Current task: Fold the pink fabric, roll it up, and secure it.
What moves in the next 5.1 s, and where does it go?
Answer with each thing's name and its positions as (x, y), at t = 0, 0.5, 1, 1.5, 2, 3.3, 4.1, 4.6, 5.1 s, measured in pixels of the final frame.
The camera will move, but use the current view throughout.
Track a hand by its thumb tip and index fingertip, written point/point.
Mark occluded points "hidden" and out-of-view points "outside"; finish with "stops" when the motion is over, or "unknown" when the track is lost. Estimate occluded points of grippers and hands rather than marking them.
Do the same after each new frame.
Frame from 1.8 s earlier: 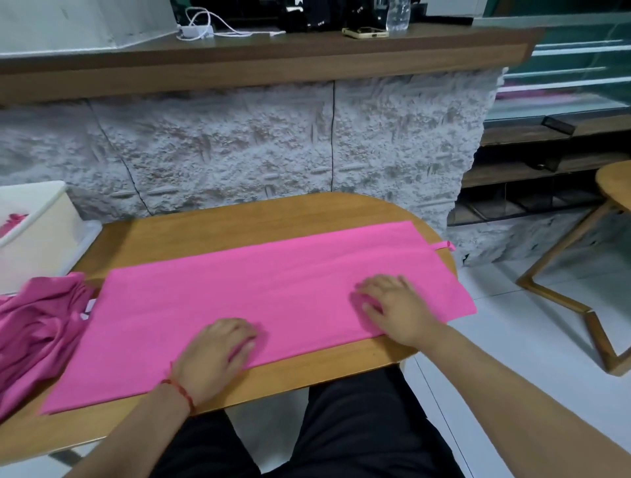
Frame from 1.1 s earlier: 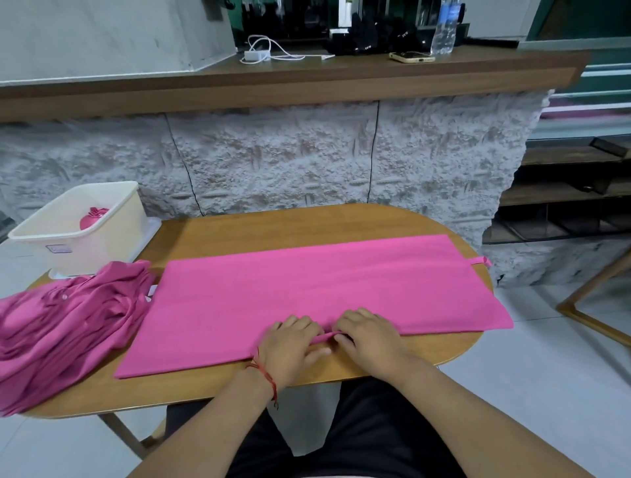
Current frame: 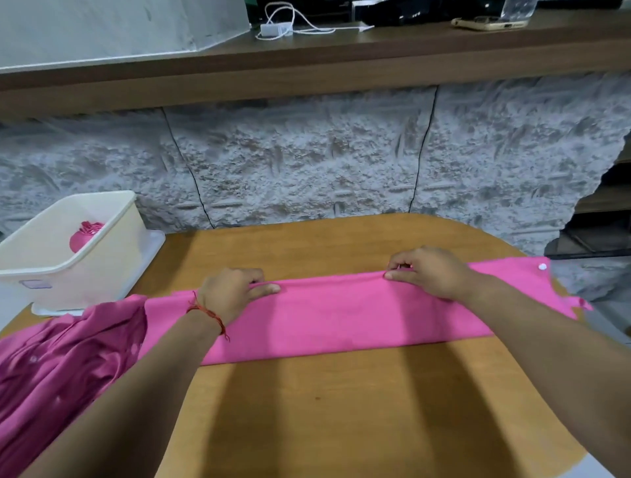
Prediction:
bright pink fabric with white snap: (340, 313) (329, 312) (328, 320) (315, 319) (313, 319) (342, 305) (350, 305) stops
left hand: (278, 286)/(247, 292) (236, 293)/(208, 300) (219, 298)/(198, 306) (198, 287)/(178, 303) (197, 280)/(180, 291) (263, 283)/(268, 265) (352, 268)/(339, 274) (356, 267)/(339, 279) (353, 262)/(338, 274)
right hand: (386, 275)/(389, 276) (380, 274)/(402, 279) (286, 289)/(307, 288) (256, 278)/(273, 287) (256, 279)/(270, 286) (391, 270)/(406, 274) (405, 267)/(429, 271) (479, 256)/(490, 264) (470, 243)/(494, 252)

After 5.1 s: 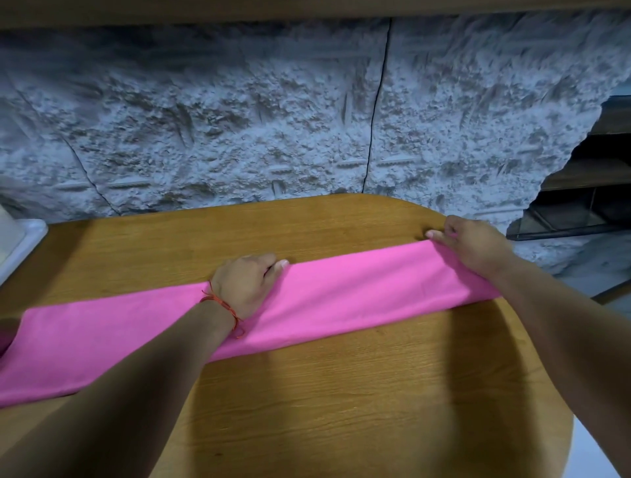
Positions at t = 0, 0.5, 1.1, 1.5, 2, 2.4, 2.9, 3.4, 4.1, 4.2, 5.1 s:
bright pink fabric with white snap: (281, 307) (275, 304) (268, 308) (263, 311) (264, 310) (286, 309) (290, 314) (291, 314) (302, 310) (302, 310) (283, 317)
left hand: (284, 260)/(267, 275) (270, 249)/(251, 263) (295, 317)/(286, 276) (196, 333)/(183, 291) (103, 346)/(82, 309) (24, 381)/outside (23, 363)/(13, 351) (30, 354)/(37, 347) (67, 332)/(39, 359) (73, 333)/(48, 352) (24, 347)/(10, 340)
right hand: (428, 232)/(455, 243) (426, 232)/(453, 219) (381, 300)/(383, 259) (409, 285)/(412, 248) (381, 278)/(389, 256) (193, 343)/(198, 300) (228, 341)/(225, 298) (224, 345)/(225, 299) (217, 358)/(223, 304) (218, 360)/(223, 304) (241, 333)/(257, 284)

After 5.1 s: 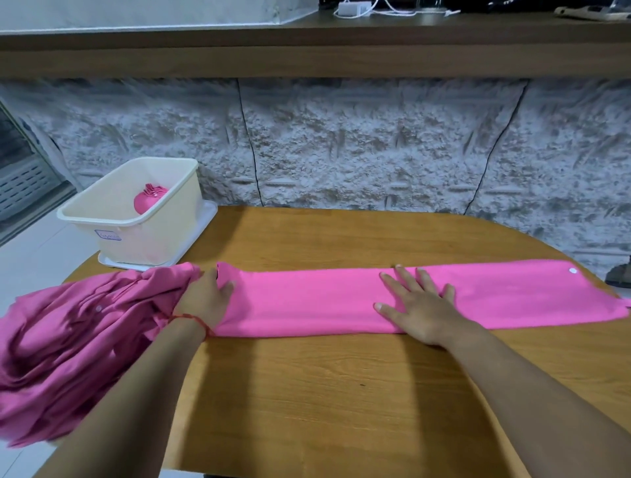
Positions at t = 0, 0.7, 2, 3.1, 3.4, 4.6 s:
bright pink fabric with white snap: (409, 299) (404, 300) (405, 295) (402, 292) (400, 294) (397, 291)
left hand: (227, 283)/(214, 278) (265, 306)/(248, 283) (423, 305)/(410, 274) (383, 282)/(388, 263) (373, 280)/(382, 264) (362, 286)/(363, 264)
right hand: (377, 304)/(383, 271) (377, 305)/(386, 270) (533, 290)/(538, 271) (591, 265)/(596, 269) (596, 265)/(597, 270) (480, 308)/(459, 286)

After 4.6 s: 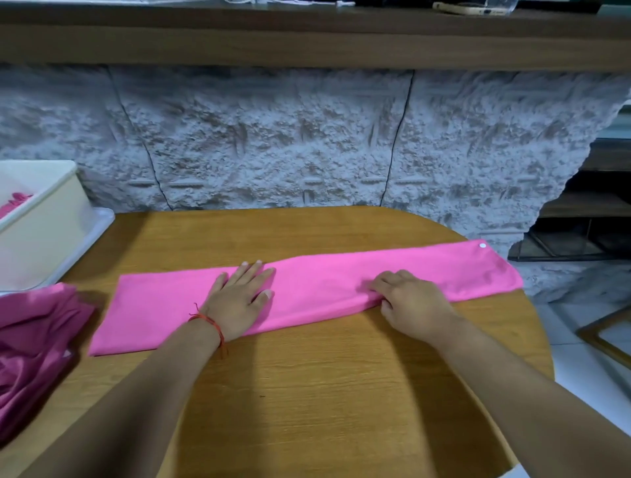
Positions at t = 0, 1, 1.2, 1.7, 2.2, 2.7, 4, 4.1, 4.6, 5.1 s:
left hand: (269, 289)/(271, 265) (259, 289)/(265, 264) (307, 300)/(304, 272) (303, 303)/(301, 271) (301, 306)/(298, 273) (300, 306)/(298, 272) (299, 306)/(294, 273) (299, 306)/(294, 273) (300, 303)/(288, 269) (306, 307)/(290, 269)
right hand: (383, 298)/(366, 278) (444, 282)/(435, 272) (456, 295)/(499, 281) (489, 277)/(493, 282) (486, 281)/(500, 285) (444, 276)/(439, 265) (479, 254)/(471, 255) (478, 258)/(470, 259) (370, 281)/(362, 261) (440, 283)/(441, 257)

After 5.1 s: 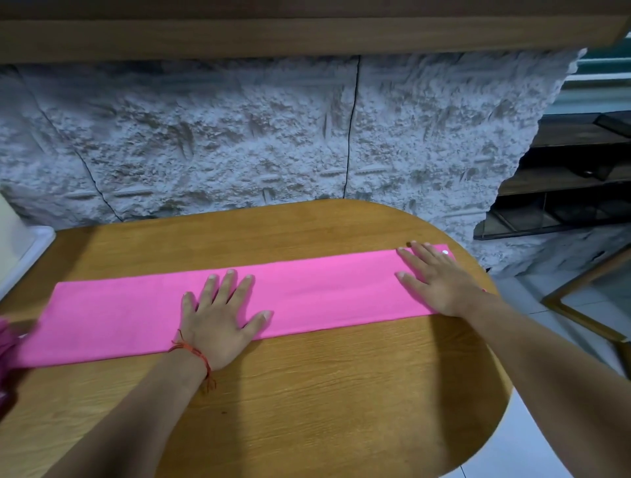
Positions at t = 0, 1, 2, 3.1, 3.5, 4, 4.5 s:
bright pink fabric with white snap: (268, 301) (272, 299) (274, 324) (267, 334) (260, 333) (257, 326) (255, 322)
left hand: (267, 311)/(249, 273) (224, 341)/(211, 305) (47, 445)/(24, 424) (50, 435)/(51, 435) (54, 449)/(47, 434) (42, 455)/(52, 446) (38, 475)/(56, 440)
right hand: (402, 272)/(402, 245) (325, 284)/(331, 252) (132, 453)/(138, 392) outside outside outside outside

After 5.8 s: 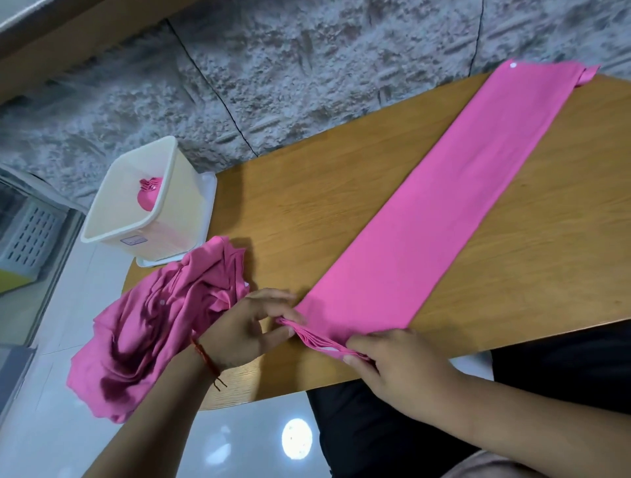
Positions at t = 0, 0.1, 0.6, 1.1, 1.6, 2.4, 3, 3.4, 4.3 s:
bright pink fabric with white snap: (444, 197) (446, 197) (442, 205) (438, 216) (441, 220) (446, 215) (450, 218) (447, 209) (448, 211)
left hand: (296, 331)/(304, 322) (302, 324)/(306, 321) (319, 318)/(311, 324) (301, 320)/(296, 314) (314, 349)/(321, 329) (330, 323)/(316, 309) (331, 309)/(319, 314) (319, 332)/(324, 312) (333, 300)/(329, 300)
right hand: (346, 357)/(359, 360) (351, 356)/(368, 365) (364, 362)/(391, 397) (375, 373)/(359, 361) (335, 377)/(342, 350) (356, 365)/(360, 354) (375, 347)/(355, 345) (381, 364)/(356, 348) (374, 341)/(369, 328)

